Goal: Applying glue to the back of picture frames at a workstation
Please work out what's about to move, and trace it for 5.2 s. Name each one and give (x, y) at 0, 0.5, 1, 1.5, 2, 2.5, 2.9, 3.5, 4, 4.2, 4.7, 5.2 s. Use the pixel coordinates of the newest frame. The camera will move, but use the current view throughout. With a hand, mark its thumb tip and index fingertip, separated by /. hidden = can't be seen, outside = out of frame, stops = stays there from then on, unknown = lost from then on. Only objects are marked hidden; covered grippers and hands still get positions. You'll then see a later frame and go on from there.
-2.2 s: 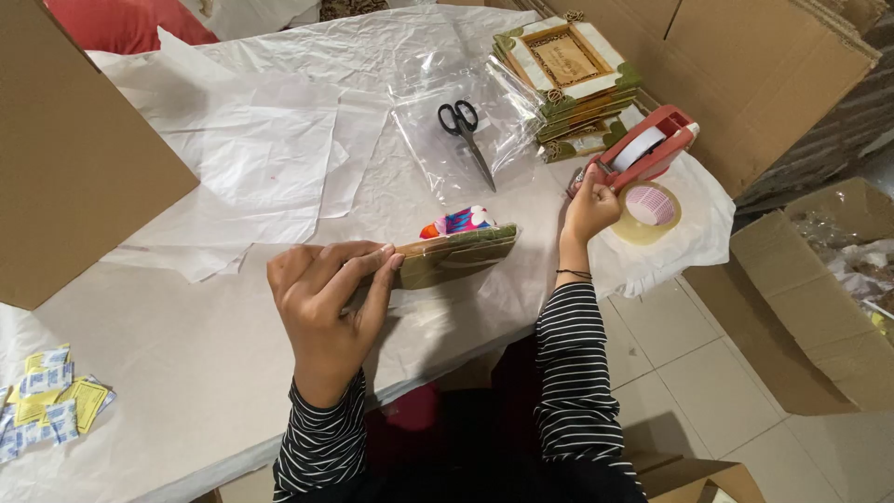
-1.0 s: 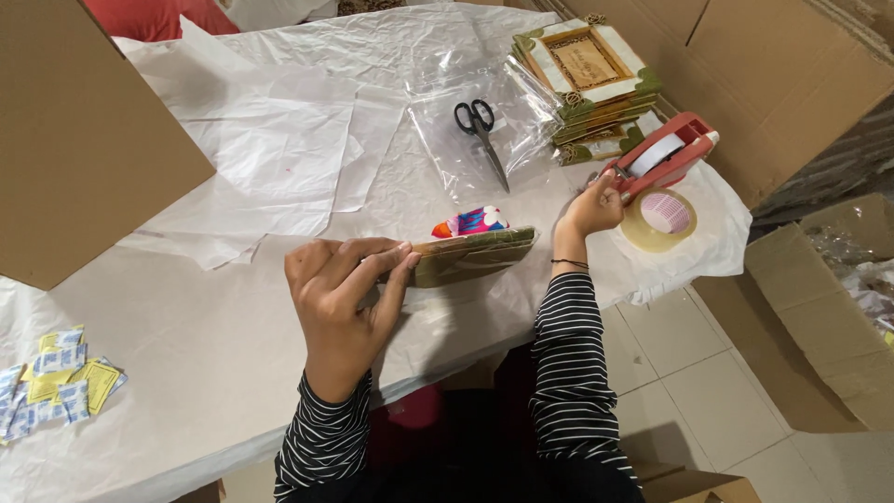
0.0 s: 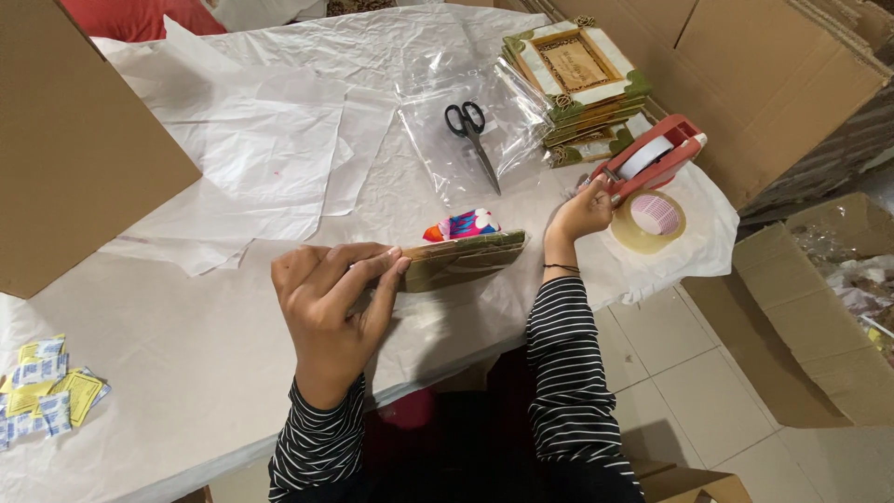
plastic-wrapped picture frame with barcode: (451, 263) (452, 265) (450, 265) (449, 267) (452, 266) (451, 267) (446, 276) (444, 292) (437, 288) (436, 287) (441, 291) (426, 286)
strip of clear tape: hidden hidden hidden hidden hidden (561, 174) (534, 206) (445, 311) (438, 290) (439, 290) (476, 343) (468, 375)
left hand: (399, 256)/(398, 267) (400, 259)/(398, 267) (397, 259)/(398, 268) (397, 260)/(396, 269) (398, 261)/(399, 270) (397, 262)/(399, 271) (389, 275)/(385, 282) (398, 295)/(395, 301) (400, 291)/(399, 297) (400, 289)/(396, 295) (399, 297)/(399, 296) (430, 358)/(440, 345)
right hand: (601, 176)/(579, 187) (603, 177)/(583, 187) (604, 177)/(579, 192) (606, 179)/(582, 194) (602, 188)/(585, 201) (559, 171)/(549, 182) (588, 225)/(578, 230) (445, 335)/(443, 327) (426, 293)/(423, 300) (427, 295)/(424, 304) (465, 382)/(460, 364) (444, 388)/(460, 384)

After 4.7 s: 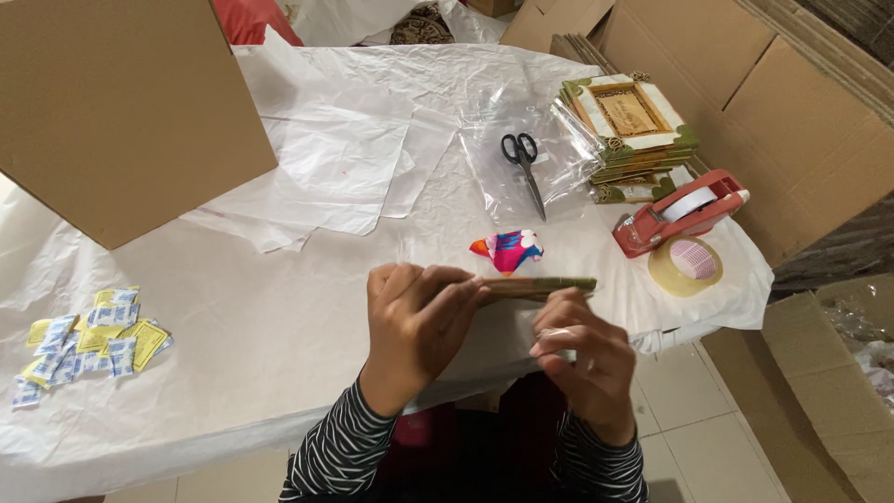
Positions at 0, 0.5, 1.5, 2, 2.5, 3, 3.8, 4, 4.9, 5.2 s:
plastic-wrapped picture frame with barcode: (511, 291) (484, 290) (481, 296) (481, 296) (481, 296) (483, 297) (524, 280) (508, 254) (494, 235) (494, 239)
strip of clear tape: (555, 333) (525, 372) (507, 396) (502, 394) (516, 399) (524, 396) (548, 385) (548, 388) (564, 363) (536, 272)
left hand: (482, 287)/(482, 286) (483, 355)/(494, 345) (507, 395)/(507, 398) (493, 386)/(492, 393) (477, 394)/(483, 368) (469, 372)/(489, 361) (492, 301)/(495, 285) (481, 261)/(486, 247) (484, 201)/(467, 206) (482, 207)/(477, 204)
right hand: (546, 362)/(534, 352) (501, 380)/(516, 379) (491, 423)/(498, 419) (503, 399)/(507, 421) (514, 406)/(514, 423) (523, 403)/(521, 419) (552, 388)/(550, 413) (555, 379)/(549, 402) (545, 336)/(536, 360) (529, 266)/(527, 296)

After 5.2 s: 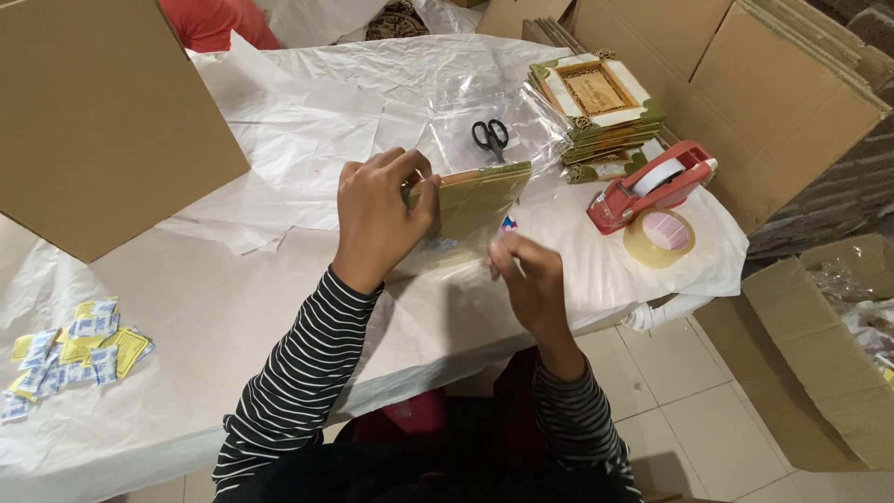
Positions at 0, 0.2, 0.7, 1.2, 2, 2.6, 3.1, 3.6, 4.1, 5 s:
plastic-wrapped picture frame with barcode: (455, 219) (453, 221) (450, 225) (448, 223) (450, 223) (448, 223) (446, 215) (448, 209) (446, 209) (463, 279)
strip of clear tape: (496, 247) (472, 207) (452, 185) (452, 183) (446, 196) (443, 202) (448, 199) hidden hidden hidden
left hand: (436, 187)/(431, 184) (438, 187)/(444, 174) (435, 188)/(450, 164) (431, 192)/(446, 188) (430, 196)/(452, 187) (431, 194)/(447, 183) (425, 181)/(439, 173) (427, 169)/(440, 162) (438, 184)/(429, 161) (445, 351)/(450, 333)
right hand: (488, 242)/(489, 271) (476, 199)/(469, 229) (456, 186)/(452, 211) (455, 185)/(451, 211) (449, 204)/(453, 219) (450, 208)/(448, 210) (452, 210)/(453, 224) (415, 232)/(439, 185) (437, 272)/(442, 250) (520, 270)/(514, 271)

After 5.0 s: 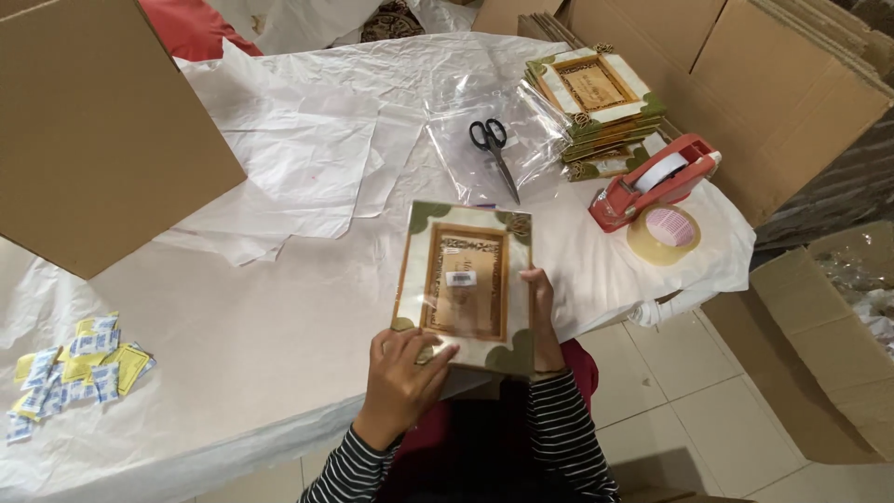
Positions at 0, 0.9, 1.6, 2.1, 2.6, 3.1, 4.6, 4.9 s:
plastic-wrapped picture frame with barcode: (465, 285) (303, 302) (149, 348) stops
left hand: (448, 361)/(453, 344) (253, 367)/(235, 344) (61, 425)/(56, 409) (33, 442)/outside (304, 314)/(258, 302) (373, 321)/(353, 299) stops
right hand: (523, 274)/(517, 274) (518, 259)/(508, 264) (520, 264)/(514, 269) (503, 269)/(500, 274) (492, 272)/(494, 277) (543, 248)/(511, 225) (603, 109)/(638, 124) (606, 114)/(649, 115)

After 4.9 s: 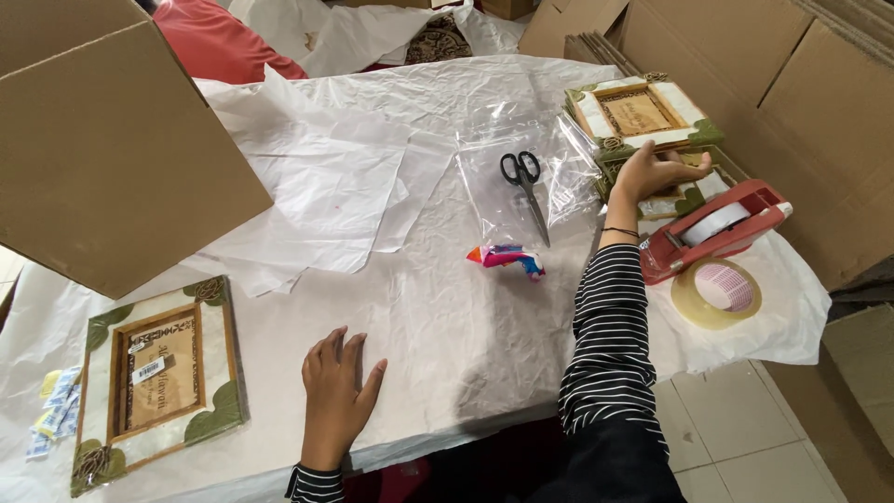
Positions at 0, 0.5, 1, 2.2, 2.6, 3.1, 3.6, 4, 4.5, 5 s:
green and white Aloha Hawaii picture frame: (640, 112) (695, 28) (419, 277) (416, 336) stops
colorful glue tube with orange cap: (504, 257) (504, 257) (504, 257) (485, 258) (424, 267) (357, 313) (363, 309) (381, 299) (369, 297) (406, 281)
left hand: (381, 364)/(364, 339) (381, 362)/(365, 337) (307, 357)/(332, 329) (346, 358)/(326, 336) (345, 360)/(324, 337) (352, 363)/(330, 337) stops
right hand: (656, 148)/(706, 153) (727, 104)/(763, 120) (495, 253)/(529, 229) (498, 262)/(495, 256) (445, 262)/(446, 258) (369, 314)/(357, 313) (382, 305)/(365, 312) (399, 292)/(386, 294) (383, 306)/(378, 305) (411, 282)/(417, 286)

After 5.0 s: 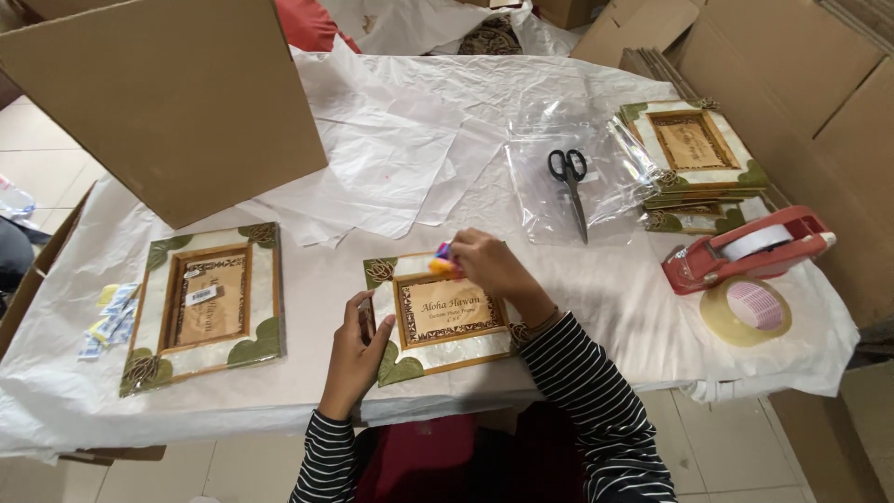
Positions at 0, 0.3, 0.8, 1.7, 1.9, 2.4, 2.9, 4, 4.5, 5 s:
colorful glue tube with orange cap: (447, 257) (461, 257) (501, 232) (496, 253) (453, 256) (380, 277) (375, 272) (384, 268) (385, 268) (375, 269)
right hand: (450, 259)/(454, 265) (448, 267)/(454, 255) (489, 231)/(488, 228) (487, 256)/(491, 254) (442, 250)/(444, 245) (371, 282)/(371, 275) (385, 275)/(379, 272) (394, 283)/(386, 283) (393, 277)/(385, 280) (388, 279)/(374, 283)

